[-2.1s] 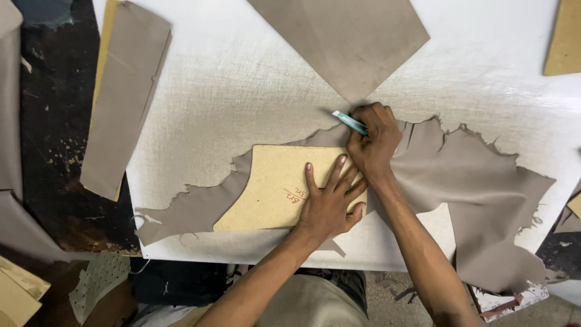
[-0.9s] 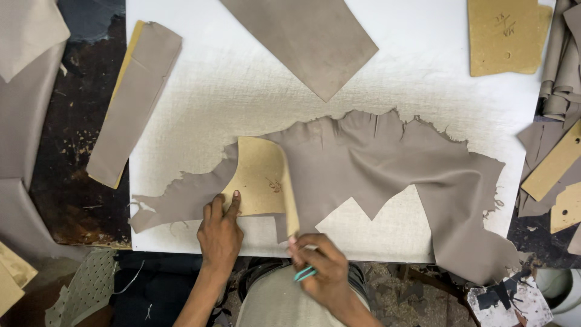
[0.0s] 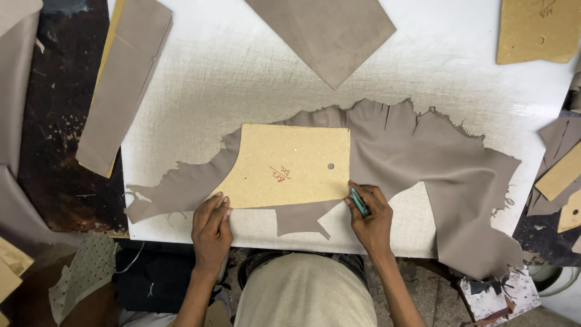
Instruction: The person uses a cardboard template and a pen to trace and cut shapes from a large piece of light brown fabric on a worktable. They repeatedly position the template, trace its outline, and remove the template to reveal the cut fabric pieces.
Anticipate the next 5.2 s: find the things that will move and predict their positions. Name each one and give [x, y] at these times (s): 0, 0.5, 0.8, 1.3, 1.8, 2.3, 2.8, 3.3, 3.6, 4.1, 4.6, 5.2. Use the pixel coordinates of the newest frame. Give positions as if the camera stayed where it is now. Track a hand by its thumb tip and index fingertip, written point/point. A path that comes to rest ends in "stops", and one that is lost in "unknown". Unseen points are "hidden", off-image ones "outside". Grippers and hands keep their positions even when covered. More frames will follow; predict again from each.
teal craft knife: [360, 203] [358, 203] [358, 202] [360, 198] [339, 251] [349, 170] [272, 122] [365, 133] [369, 130] [362, 137] [394, 231] [225, 190]
curved cardboard template with red writing: [287, 168] [287, 169] [288, 168] [290, 169] [277, 171] [284, 174] [269, 163] [286, 162] [288, 163] [294, 166] [301, 165] [267, 172]
left hand: [228, 212]/[228, 201] [230, 211]/[225, 201] [232, 212]/[227, 201] [238, 209]/[231, 199] [254, 199]/[243, 172] [276, 184]/[248, 156] [286, 175]/[250, 135] [300, 178]/[258, 134] [313, 172]/[294, 131] [341, 184]/[352, 138] [329, 194]/[320, 159] [257, 232]/[246, 212]
right hand: [348, 200]/[349, 183] [343, 202]/[347, 194] [340, 202]/[346, 196] [343, 200]/[348, 193] [320, 226]/[323, 220] [342, 183]/[346, 164] [262, 132]/[247, 115] [352, 147]/[339, 127] [382, 142]/[374, 126] [363, 153]/[362, 148] [397, 241]/[396, 232] [228, 211]/[206, 205]

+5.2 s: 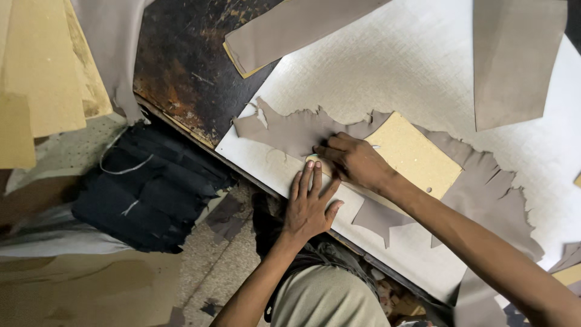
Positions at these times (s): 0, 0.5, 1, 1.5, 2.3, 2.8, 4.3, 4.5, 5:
teal craft knife: [350, 150] [347, 144] [425, 109] [398, 157] [292, 155] [306, 146] [479, 180] [505, 139] [555, 123]
curved cardboard template with red writing: [398, 162] [391, 155] [395, 156] [385, 148] [386, 148] [392, 150] outside hidden hidden
cut light brown fabric panel: [516, 59] [516, 59] [516, 59] [516, 59] [516, 59] [516, 59] [516, 59] [516, 59] [516, 39]
ragged fabric offcut: hidden hidden [269, 107] [269, 107] [269, 107] [269, 107] [269, 107] [269, 107] [276, 97]
left hand: [341, 202]/[338, 178] [339, 193]/[337, 167] [341, 190]/[343, 164] [326, 177]/[331, 153] [318, 133]/[366, 129] [314, 126]/[362, 129] outside [110, 49]/[102, 43] [264, 122]/[262, 122]
right hand: [334, 168]/[319, 149] [344, 165]/[327, 146] [420, 121]/[398, 120] [404, 162]/[399, 151] [293, 173]/[297, 148] [308, 172]/[303, 147] [468, 173]/[479, 165] [489, 138]/[508, 128] [549, 119]/[548, 122]

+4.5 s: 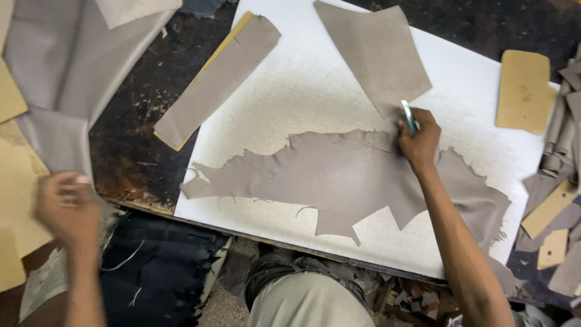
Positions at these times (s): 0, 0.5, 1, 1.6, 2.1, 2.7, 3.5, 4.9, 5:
teal craft knife: [409, 118] [427, 94] [553, 178] [486, 270] [396, 226] [362, 233] [394, 186] [333, 128] [331, 126]
cut light brown fabric panel: [381, 55] [369, 54] [481, 189] [428, 292] [312, 208] [307, 205] [337, 180] [326, 187] [323, 187]
ragged fabric offcut: [231, 174] [235, 164] [353, 234] hidden hidden hidden hidden hidden hidden
left hand: [94, 185]/[87, 183] [223, 186]/[222, 187] [364, 258]/[367, 250] [367, 273]/[361, 260] [264, 198]/[282, 186] [258, 194]/[265, 187] [291, 183]/[290, 171] [336, 184]/[334, 161] [335, 185]/[334, 162]
right hand: [398, 122]/[405, 110] [422, 93]/[423, 95] [539, 180]/[535, 178] [466, 262]/[458, 255] [380, 227]/[385, 223] [350, 232]/[353, 229] [375, 180]/[387, 176] [330, 130]/[329, 128] [331, 129]/[329, 125]

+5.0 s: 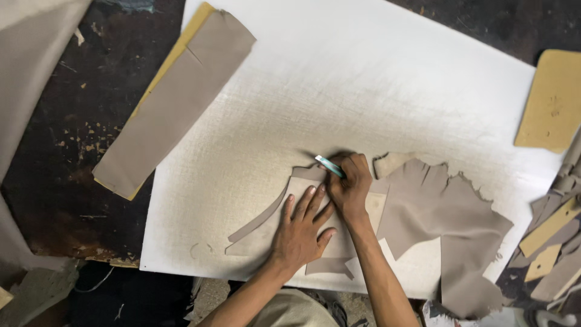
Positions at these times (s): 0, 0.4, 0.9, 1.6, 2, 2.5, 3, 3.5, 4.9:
teal craft knife: [330, 166] [330, 168] [335, 161] [318, 254] [398, 182] [398, 190] [507, 236] [408, 243] [315, 174]
curved cardboard template with red writing: hidden hidden outside hidden hidden hidden [58, 305] [334, 238] [313, 228]
large ragged light brown fabric: [443, 216] [443, 216] [443, 216] [443, 216] [443, 216] [466, 249] [465, 241] stops
cut light brown fabric panel: [322, 222] [318, 229] [340, 206] [297, 207] [343, 128] [418, 59] stops
left hand: [336, 233]/[334, 203] [335, 236]/[333, 202] [336, 239]/[335, 206] outside [17, 245]/[5, 217] outside outside [301, 239]/[293, 206] [327, 242]/[307, 202]
right hand: [331, 169]/[328, 166] [324, 171]/[328, 169] [329, 165]/[332, 163] [318, 255]/[313, 237] [384, 176]/[383, 169] [395, 192]/[397, 178] [497, 233]/[504, 232] [386, 241]/[397, 227] [317, 197]/[308, 169]

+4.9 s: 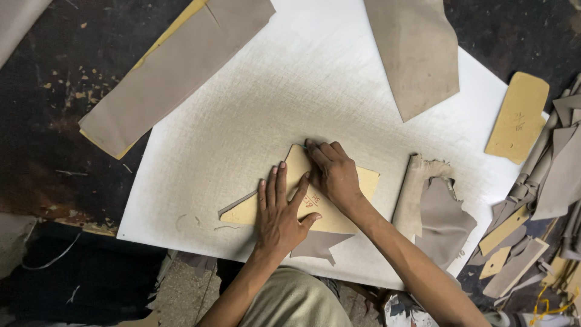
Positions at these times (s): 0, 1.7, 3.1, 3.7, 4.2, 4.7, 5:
teal craft knife: [314, 147] [330, 274] [388, 210] [376, 202] outside [550, 214] outside
cut light brown fabric panel: [416, 50] [346, 236] [320, 201] [308, 193] outside outside outside
cut light brown fabric panel: outside outside [325, 226] [321, 215] outside outside outside
small notched fabric scrap: [318, 246] [318, 246] [318, 246] [318, 246] [312, 236] hidden hidden
left hand: [320, 216]/[304, 176] [66, 286]/outside [253, 203]/[251, 192] [246, 209]/[249, 195] [297, 237]/[289, 225] unknown
right hand: [314, 171]/[309, 141] [345, 282]/[332, 268] [365, 205]/[385, 196] [353, 205]/[372, 207] outside [559, 195]/[579, 199] outside

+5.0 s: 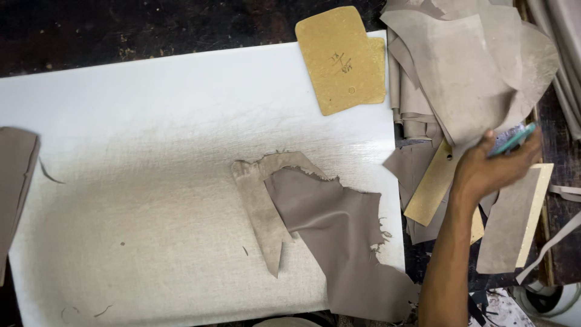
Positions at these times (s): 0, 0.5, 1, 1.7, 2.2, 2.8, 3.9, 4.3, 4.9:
teal craft knife: [513, 140] [372, 220] [179, 203] [321, 227] [295, 244] [320, 245] [294, 240] [284, 238] [275, 248]
large ragged light brown fabric: [331, 227] [312, 211] [161, 245] [158, 230] [87, 273] [131, 268] [158, 259] [125, 270] [134, 268]
left hand: [198, 297]/[186, 296] [227, 210]/[229, 197] outside/[6, 314] outside outside [19, 326]/[6, 311] outside outside outside
right hand: [481, 137]/[515, 135] [348, 227]/[366, 222] [173, 203]/[158, 192] [304, 235]/[321, 226] [281, 248]/[293, 236] [310, 248]/[319, 258] [334, 254]/[348, 253] [270, 248]/[287, 240] [268, 255]/[269, 243]

